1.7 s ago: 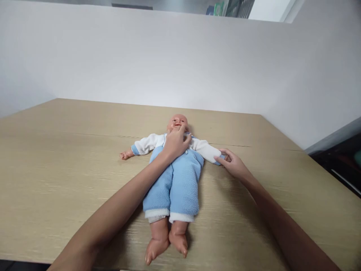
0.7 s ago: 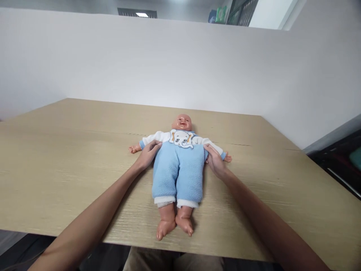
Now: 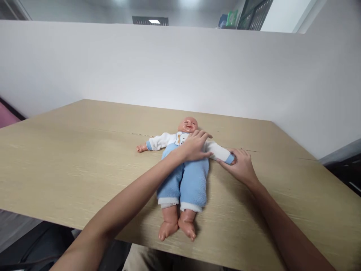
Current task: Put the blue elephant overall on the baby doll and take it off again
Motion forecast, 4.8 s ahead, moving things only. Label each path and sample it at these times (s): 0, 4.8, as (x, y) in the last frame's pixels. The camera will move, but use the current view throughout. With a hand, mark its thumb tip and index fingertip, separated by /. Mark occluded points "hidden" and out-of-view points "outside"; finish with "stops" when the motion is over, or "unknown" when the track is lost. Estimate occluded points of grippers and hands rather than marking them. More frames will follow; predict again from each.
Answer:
blue elephant overall: (186, 170) (179, 167)
left hand: (212, 154)/(214, 140) (197, 122)/(197, 121)
right hand: (219, 160)/(226, 155) (211, 162)/(211, 158)

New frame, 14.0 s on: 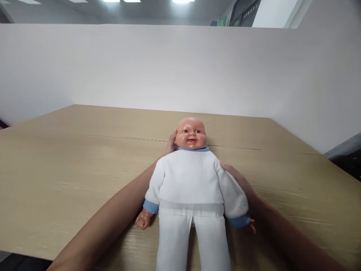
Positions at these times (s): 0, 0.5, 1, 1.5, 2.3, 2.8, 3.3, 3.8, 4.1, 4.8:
baby doll in white top: (192, 196) (191, 177) (190, 166) (189, 162) stops
blue elephant overall: hidden hidden hidden hidden hidden outside outside outside outside (197, 177)
left hand: (177, 128)/(195, 130) (180, 122)/(192, 126) (181, 121)/(191, 126) (184, 122)/(193, 127) (174, 125)/(180, 125) (145, 169)/(147, 164) outside unknown
right hand: (218, 163)/(211, 167) (216, 171)/(216, 163) unknown

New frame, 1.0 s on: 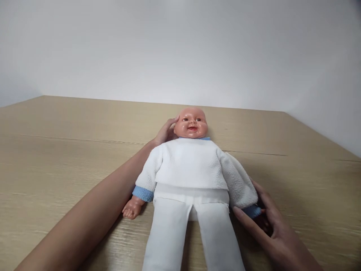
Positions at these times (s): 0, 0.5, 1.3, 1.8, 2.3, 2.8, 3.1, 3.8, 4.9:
baby doll in white top: (192, 182) (191, 180) (190, 174) (191, 187) stops
left hand: (178, 117)/(192, 125) (182, 118)/(195, 125) (169, 123)/(177, 122) (118, 202)/(126, 187) outside unknown

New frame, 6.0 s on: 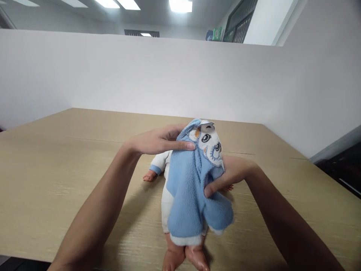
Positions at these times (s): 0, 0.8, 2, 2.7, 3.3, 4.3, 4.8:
blue elephant overall: (196, 181) (202, 170) (206, 158) (210, 162) (188, 241) (188, 237) (187, 226)
left hand: (196, 151)/(200, 147) (182, 175)/(187, 165) (183, 165)/(185, 156) unknown
right hand: (207, 193)/(201, 178) (214, 185)/(193, 156) (206, 172)/(192, 156) (202, 155)/(199, 144) (187, 231)/(185, 230) (182, 229)/(187, 227) (187, 225)/(182, 215)

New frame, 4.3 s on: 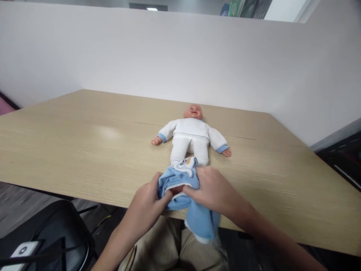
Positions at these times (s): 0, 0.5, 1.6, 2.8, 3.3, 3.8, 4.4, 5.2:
blue elephant overall: (189, 192) (188, 185) (192, 174) (201, 170) (201, 169) (201, 164) (198, 164) (205, 192)
left hand: (172, 188)/(170, 185) (172, 183)/(170, 172) (192, 159)/(191, 154) (186, 168)/(200, 162) (191, 173)/(207, 166) (190, 174)/(212, 168) (203, 163)/(216, 156) unknown
right hand: (184, 185)/(189, 185) (188, 184)/(185, 177) (206, 165)/(202, 151) (212, 166)/(200, 165) (213, 165)/(204, 172) (220, 162)/(204, 164) (212, 157)/(205, 155) (214, 200)/(216, 194)

